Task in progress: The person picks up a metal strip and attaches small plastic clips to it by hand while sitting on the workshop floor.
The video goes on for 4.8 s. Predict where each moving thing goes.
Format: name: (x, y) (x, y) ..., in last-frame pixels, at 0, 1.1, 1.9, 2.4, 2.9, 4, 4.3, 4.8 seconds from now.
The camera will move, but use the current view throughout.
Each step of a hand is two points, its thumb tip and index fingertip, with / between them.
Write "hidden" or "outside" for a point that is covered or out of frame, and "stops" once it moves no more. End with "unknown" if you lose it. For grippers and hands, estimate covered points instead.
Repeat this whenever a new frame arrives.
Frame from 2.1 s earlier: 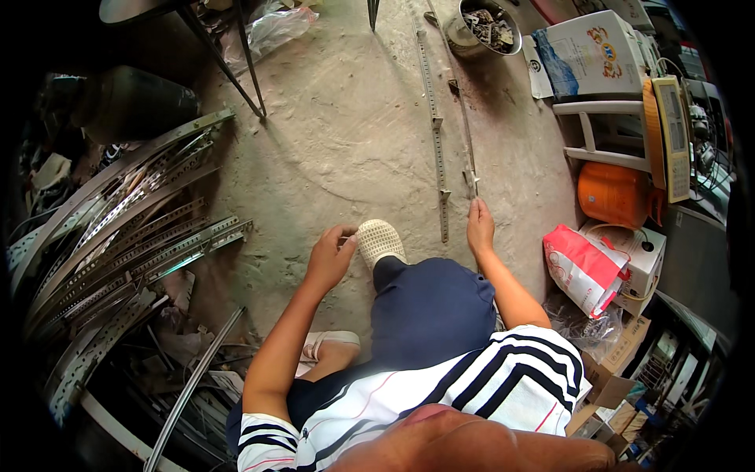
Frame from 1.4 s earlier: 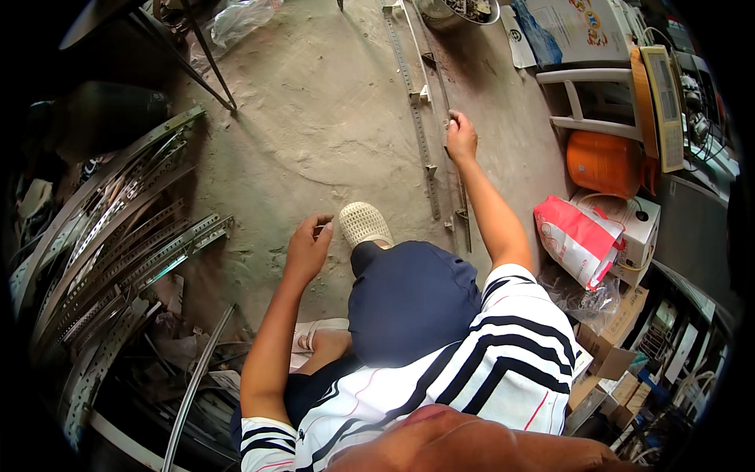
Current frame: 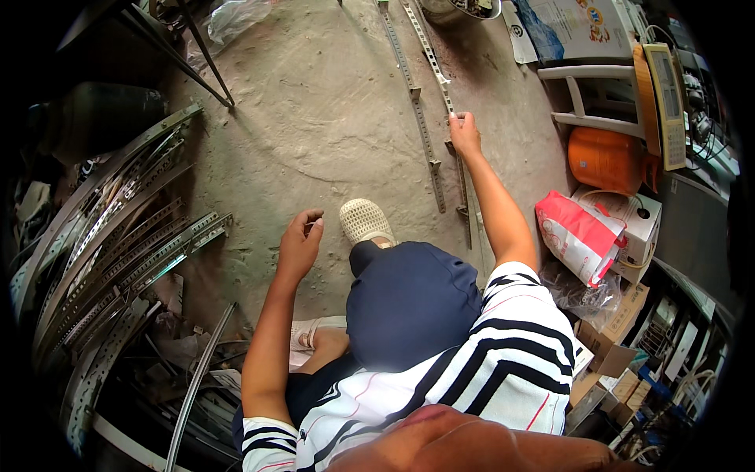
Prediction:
perforated metal strip with square holes: (452, 114) (445, 119) (453, 132) (441, 133) (449, 126) (420, 92) (338, 84) (338, 84)
small white plastic clip: (445, 81) (438, 88) (444, 101) (429, 103) (440, 92) hidden hidden hidden
left hand: (319, 221)/(320, 214) (319, 222)/(319, 215) (320, 224)/(320, 215) (320, 223)/(319, 215) (320, 223)/(319, 215) (315, 220)/(312, 214) (302, 235)/(298, 226) (275, 384)/(248, 370)
right hand: (447, 118)/(455, 118) (439, 125)/(448, 124) (452, 129)/(446, 129) (440, 133)/(434, 134) (445, 130)/(452, 116) (442, 125)/(450, 111) (316, 147)/(299, 135) (121, 252)/(110, 233)

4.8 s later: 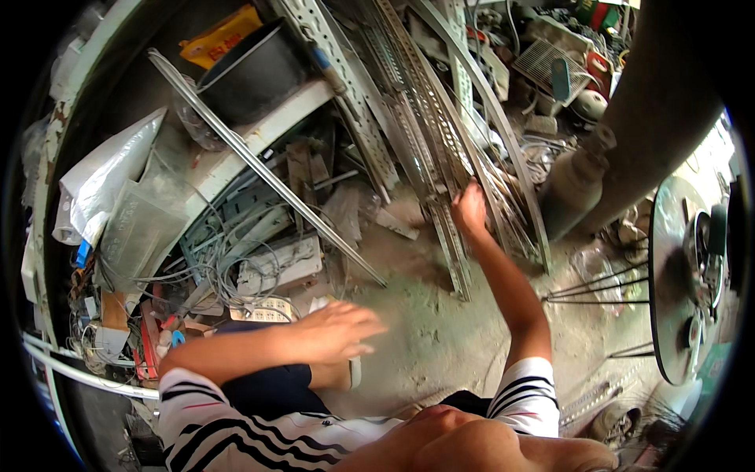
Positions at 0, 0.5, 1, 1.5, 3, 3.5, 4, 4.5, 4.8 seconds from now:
pair of perforated metal strips: (442, 130) (442, 130) (450, 146) (472, 143) (478, 200) (464, 208) (460, 214) (464, 227) (463, 221)
left hand: (367, 352)/(383, 328) (339, 345)/(353, 320) (341, 350)/(355, 328) (352, 344)/(368, 322) (444, 204)/(447, 194) (448, 195)/(461, 189) (447, 197)/(460, 191) (455, 203)/(464, 186) (455, 204)/(461, 194)
right hand: (458, 190)/(473, 179) (452, 185)/(459, 188) (456, 194)/(463, 186) (475, 189)/(476, 183) (503, 291)/(492, 299) (497, 308)/(480, 305) (489, 306)/(477, 294) (487, 302)/(469, 293) (490, 300)/(471, 298)

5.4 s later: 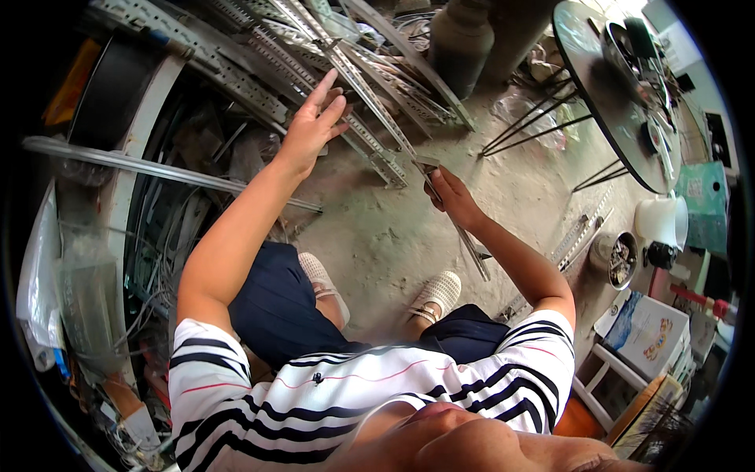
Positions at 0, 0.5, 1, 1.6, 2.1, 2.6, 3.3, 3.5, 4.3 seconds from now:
perforated metal strip with square holes: (572, 254) (572, 254) (572, 254) (572, 254) (572, 254) (557, 314) (564, 306) (576, 314) (600, 287)
pair of perforated metal strips: (380, 112) (425, 97) (627, 286) (561, 289) (527, 303) (545, 259) stops
small white plastic clip: hidden hidden hidden hidden hidden hidden (593, 224) (596, 224) (518, 252)
small white plastic clip: hidden hidden hidden hidden hidden hidden (551, 277) (556, 283) (479, 360)
left hand: (343, 98)/(332, 76) (343, 137)/(342, 120) (357, 153)/(360, 144) (352, 172)/(354, 167) (344, 175)/(346, 173) (341, 177)/(343, 175) (345, 184)/(346, 179) (348, 185)/(350, 181) (520, 260)/(514, 250)
right hand: (435, 173)/(420, 179) (466, 220)/(475, 190) (559, 311)/(577, 310) (512, 318)/(515, 323) (495, 311)/(500, 313) (485, 322)/(491, 323) (499, 328)/(508, 332) (513, 333)/(513, 336) (449, 414)/(433, 420)

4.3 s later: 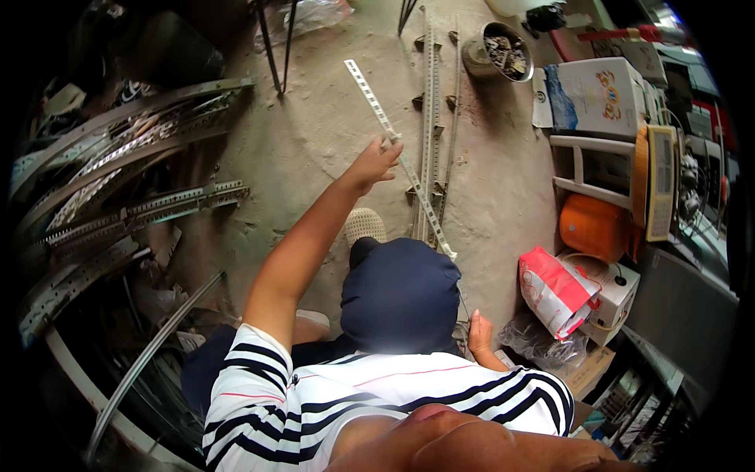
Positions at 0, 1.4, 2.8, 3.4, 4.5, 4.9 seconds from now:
perforated metal strip with square holes: (434, 224) (283, 166) (298, 141) (299, 137) (285, 157) (263, 172)
small white plastic clip: (393, 138) (305, 142) (313, 144) (316, 131) hidden hidden
small white plastic clip: (452, 255) hidden hidden hidden (364, 203) (350, 178)
left hand: (400, 146)/(390, 137) (275, 152)/(276, 135) (223, 117)/(238, 111) (218, 120)/(237, 109) (211, 133)/(215, 121) (233, 130)/(249, 122)
right hand: (475, 311)/(469, 325) (302, 149)/(307, 146) (304, 153)/(301, 147) (309, 131)/(303, 136) (365, 197)/(363, 183) (343, 181)/(348, 173)

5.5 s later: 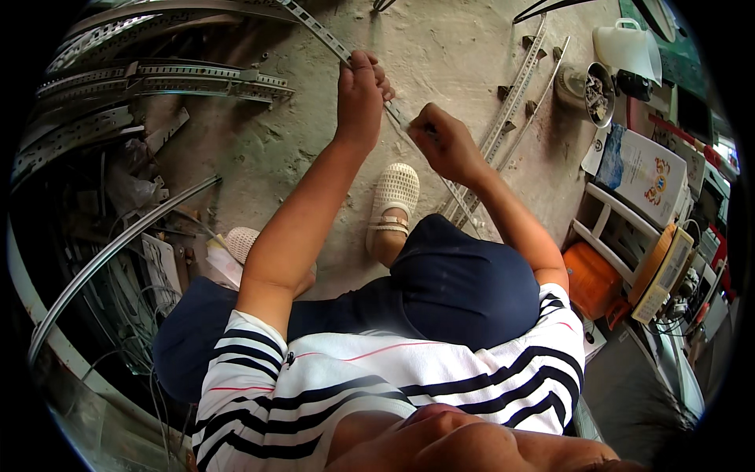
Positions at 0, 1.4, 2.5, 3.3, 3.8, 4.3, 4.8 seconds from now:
perforated metal strip with square holes: (377, 94) (346, 64) (360, 80) (343, 67) (345, 62) (341, 65) (321, 62)
small white plastic clip: (420, 130) hidden (423, 61) stops
small white plastic clip: hidden (475, 171) hidden (404, 150) hidden hidden hidden
left hand: (361, 48)/(375, 62) (301, 11)/(309, 2) (318, 40)/(334, 43) (331, 57)/(361, 71) (331, 56)/(361, 74) (335, 66)/(366, 84) (307, 61)/(345, 77)
right hand: (412, 133)/(419, 130) (440, 88)/(434, 79) (406, 148)/(418, 143) (403, 152)/(412, 149) (405, 152)/(417, 148) (409, 143)/(418, 144) (401, 144)/(420, 142)

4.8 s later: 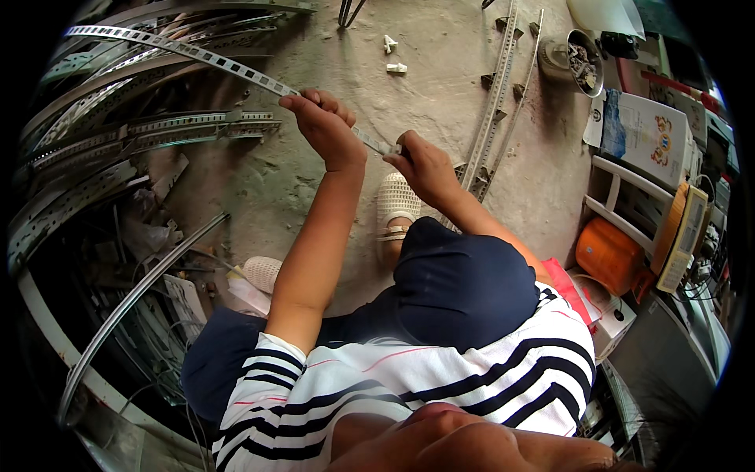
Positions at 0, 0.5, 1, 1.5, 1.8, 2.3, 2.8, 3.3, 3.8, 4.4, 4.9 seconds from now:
perforated metal strip with square holes: (293, 94) (282, 94) (288, 92) (269, 92) (280, 80) (268, 83) (258, 88) (272, 81) (317, 88) (316, 92) (318, 100)
small white plastic clip: hidden hidden hidden hidden hidden (378, 152) (381, 141) (385, 131) (385, 118) (388, 125) (383, 129)
left hand: (277, 99)/(318, 104) (260, 94)/(306, 100) (266, 91)/(312, 100) (250, 93)/(296, 97) (262, 78)/(306, 90) (244, 81)/(290, 91) (235, 90)/(285, 93) (249, 80)/(292, 82) (267, 59)/(291, 69) (269, 58)/(291, 68) (273, 66)/(300, 76)
right hand: (388, 157)/(406, 151) (384, 152)/(406, 152) (389, 148)/(408, 151) (379, 140)/(399, 142) (383, 146)/(400, 146) (376, 159)/(389, 142) (375, 144)/(397, 141) (382, 132)/(394, 130) (389, 118)/(375, 126) (390, 127)/(384, 140) (382, 130)/(388, 145)

